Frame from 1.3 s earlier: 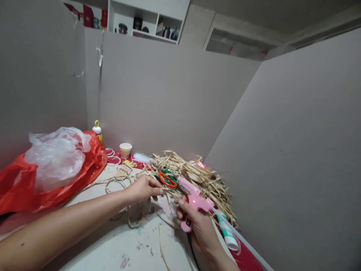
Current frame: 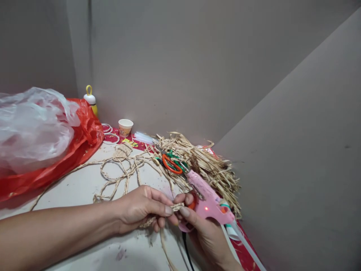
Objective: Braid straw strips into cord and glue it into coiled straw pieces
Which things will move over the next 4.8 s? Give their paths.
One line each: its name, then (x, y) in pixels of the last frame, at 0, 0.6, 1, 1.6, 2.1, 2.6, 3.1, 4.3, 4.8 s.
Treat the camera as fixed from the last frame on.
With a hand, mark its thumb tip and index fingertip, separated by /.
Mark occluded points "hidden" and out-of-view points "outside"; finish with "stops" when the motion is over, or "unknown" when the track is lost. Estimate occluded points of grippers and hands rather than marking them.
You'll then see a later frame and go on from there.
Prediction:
pink hot glue gun: (208, 202) (211, 201) (212, 201) (215, 201) (215, 202) (215, 203) (216, 203) (209, 215) (208, 212)
braided straw cord: (175, 208) (175, 208) (176, 210) (176, 206) (176, 206) (176, 206) (175, 205) (161, 170) (164, 174)
left hand: (177, 214)/(175, 214) (179, 212)/(175, 213) (178, 220)/(175, 215) (178, 208)/(171, 206) (178, 213)/(173, 207) (177, 214)/(173, 208) (178, 212)/(173, 207) (163, 172)/(158, 171) (166, 177)/(160, 176)
right hand: (183, 206)/(180, 204) (183, 203)/(186, 204) (184, 204)/(186, 205) (186, 201)/(188, 199) (185, 202)/(189, 202) (185, 201)/(190, 202) (185, 201)/(190, 203) (184, 217)/(187, 226) (184, 214)/(185, 227)

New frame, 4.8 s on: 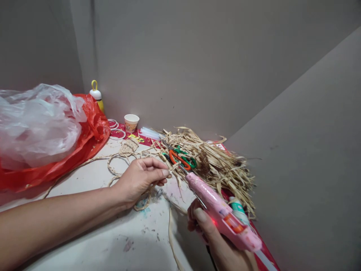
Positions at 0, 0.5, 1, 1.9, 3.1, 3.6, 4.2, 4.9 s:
pink hot glue gun: (219, 211) (219, 211) (219, 210) (217, 211) (212, 213) (209, 214) (220, 201) (184, 199)
braided straw cord: (171, 170) (171, 171) (171, 171) (171, 170) (171, 169) (171, 168) (167, 161) (181, 207)
left hand: (173, 173)/(167, 172) (172, 175)/(168, 173) (172, 174)/(167, 173) (172, 174)/(167, 173) (173, 172)/(168, 172) (172, 172)/(167, 171) (167, 166)/(163, 165) (184, 205)/(180, 201)
right hand: (193, 212)/(193, 224) (194, 212)/(195, 230) (193, 209)/(196, 232) (192, 210)/(197, 233) (189, 211)/(194, 235) (188, 213)/(194, 236) (196, 200)/(197, 210) (201, 215)/(197, 198)

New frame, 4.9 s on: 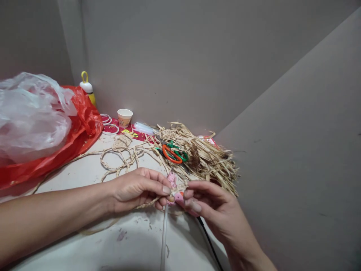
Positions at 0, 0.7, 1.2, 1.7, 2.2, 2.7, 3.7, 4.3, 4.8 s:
braided straw cord: (170, 196) (182, 211) (182, 211) (183, 209) (181, 202) (179, 196) (179, 200) (173, 208) (175, 202)
left hand: (174, 194)/(170, 191) (174, 214)/(174, 209) (186, 223)/(178, 210) (184, 216)/(179, 216) (182, 220)/(178, 203) (176, 203)/(175, 200) (170, 201)/(172, 204) (167, 216)/(176, 206) (172, 203)/(172, 209)
right hand: (189, 203)/(186, 188) (195, 218)/(191, 204) (190, 216)/(192, 210) (189, 212)/(192, 209) (193, 207)/(196, 203) (193, 203)/(196, 199) (199, 208)/(187, 187) (176, 208)/(175, 213) (178, 203)/(177, 207)

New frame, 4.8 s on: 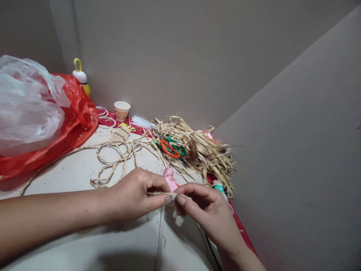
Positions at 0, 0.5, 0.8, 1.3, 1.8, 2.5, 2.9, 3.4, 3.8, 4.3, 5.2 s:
braided straw cord: (172, 196) (176, 193) (173, 186) (176, 196) (178, 200) (175, 188) (175, 194) (176, 196) (171, 185) (168, 201) (166, 193)
left hand: (169, 197)/(169, 203) (164, 194)/(164, 203) (167, 191)/(165, 200) (172, 202)/(169, 202) (177, 201)/(171, 203) (174, 193)/(169, 192) (174, 198)/(171, 200) (175, 197)/(167, 196) (169, 184)/(163, 184) (160, 201)/(167, 207) (161, 188)/(170, 190)
right hand: (176, 197)/(174, 200) (225, 186)/(181, 181) (195, 188)/(194, 183) (181, 200)/(180, 194) (182, 204)/(180, 198) (193, 192)/(182, 178) (180, 194)/(178, 198) (183, 196)/(180, 197) (205, 186)/(185, 175) (186, 186)/(182, 187) (195, 177)/(197, 182)

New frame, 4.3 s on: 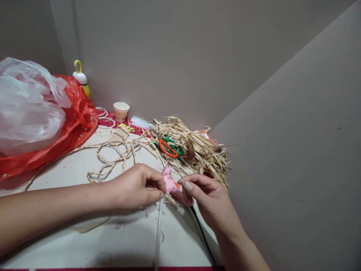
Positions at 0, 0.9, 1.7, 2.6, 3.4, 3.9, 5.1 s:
braided straw cord: (167, 197) (165, 190) (166, 201) (166, 196) (169, 198) (171, 194) (171, 194)
left hand: (159, 197)/(166, 203) (160, 185)/(168, 187) (162, 202)/(167, 205) (163, 197)/(171, 203) (173, 191)/(167, 195) (171, 194)/(169, 202) (171, 199)/(166, 205)
right hand: (183, 183)/(180, 184) (192, 174)/(194, 179) (166, 209)/(168, 204) (163, 204)/(167, 205) (171, 195)/(172, 197) (175, 192)/(174, 194) (174, 189)/(171, 197)

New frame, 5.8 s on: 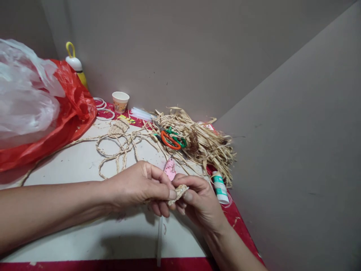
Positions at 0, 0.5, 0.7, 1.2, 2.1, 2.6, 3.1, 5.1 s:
pink hot glue gun: (170, 172) (170, 172) (170, 172) (170, 172) (170, 172) (170, 172) (170, 172) (190, 185)
braided straw cord: (178, 193) (180, 194) (178, 194) (171, 195) (173, 183) (174, 191) (173, 185) (153, 150)
left hand: (184, 198)/(172, 200) (181, 199)/(174, 201) (179, 199)/(173, 201) (169, 200)/(170, 203) (172, 191)/(177, 187) (176, 186)/(176, 193) (170, 189)/(168, 186) (153, 156)/(150, 152)
right hand: (184, 195)/(175, 184) (216, 190)/(184, 163) (200, 172)/(195, 183) (174, 192)/(174, 199) (183, 183)/(182, 190) (181, 185)/(181, 195) (179, 181)/(175, 185) (175, 185)/(170, 177)

